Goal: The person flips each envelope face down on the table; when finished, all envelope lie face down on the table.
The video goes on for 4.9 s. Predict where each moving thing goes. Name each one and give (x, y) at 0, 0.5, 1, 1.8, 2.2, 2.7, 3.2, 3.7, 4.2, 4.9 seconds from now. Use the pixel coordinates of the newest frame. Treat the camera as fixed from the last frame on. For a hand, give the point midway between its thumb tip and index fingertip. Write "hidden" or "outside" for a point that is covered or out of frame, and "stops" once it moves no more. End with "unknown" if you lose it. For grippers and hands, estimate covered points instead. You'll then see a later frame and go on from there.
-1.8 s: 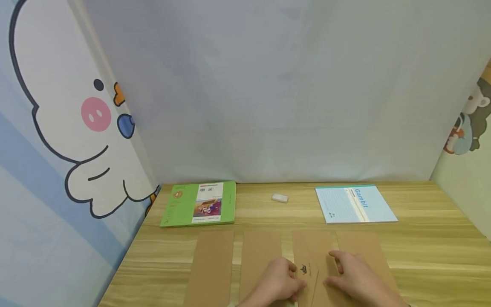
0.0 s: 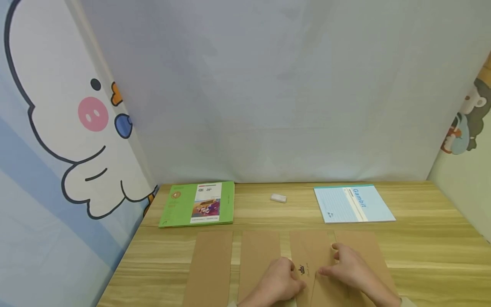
brown paper envelope: (315, 270) (314, 270) (315, 270) (316, 267) (314, 264) (312, 262) (309, 261) (310, 261) (311, 262) (313, 267)
left hand: (295, 271) (295, 276) (295, 274) (302, 266) (303, 261) (304, 258) (302, 254) (301, 246) (300, 247) (290, 257)
right hand: (318, 251) (319, 252) (323, 252) (318, 241) (315, 242) (309, 249) (304, 255) (304, 249) (308, 249) (315, 255)

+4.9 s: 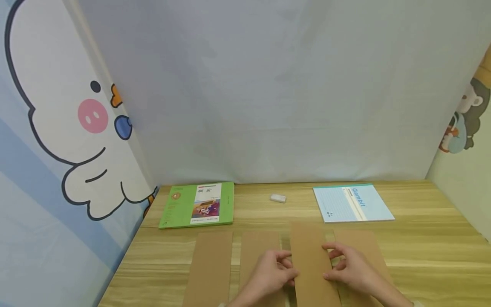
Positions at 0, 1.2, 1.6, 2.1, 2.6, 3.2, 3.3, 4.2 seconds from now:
left hand: (290, 256) (290, 262) (307, 267) (324, 273) (339, 273) (343, 270) (343, 268) (345, 273)
right hand: (315, 255) (317, 259) (332, 254) (370, 256) (374, 263) (373, 265) (372, 265) (369, 262)

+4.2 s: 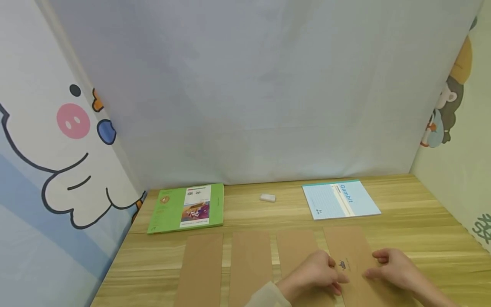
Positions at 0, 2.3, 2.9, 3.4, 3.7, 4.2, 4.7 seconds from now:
brown paper envelope: (354, 267) (359, 261) (358, 258) stops
left hand: (335, 268) (348, 260) (350, 251) (349, 249) (347, 249) (342, 248) (343, 249)
right hand: (358, 256) (357, 240) (352, 243) (351, 244) (352, 242) (351, 243) (355, 245)

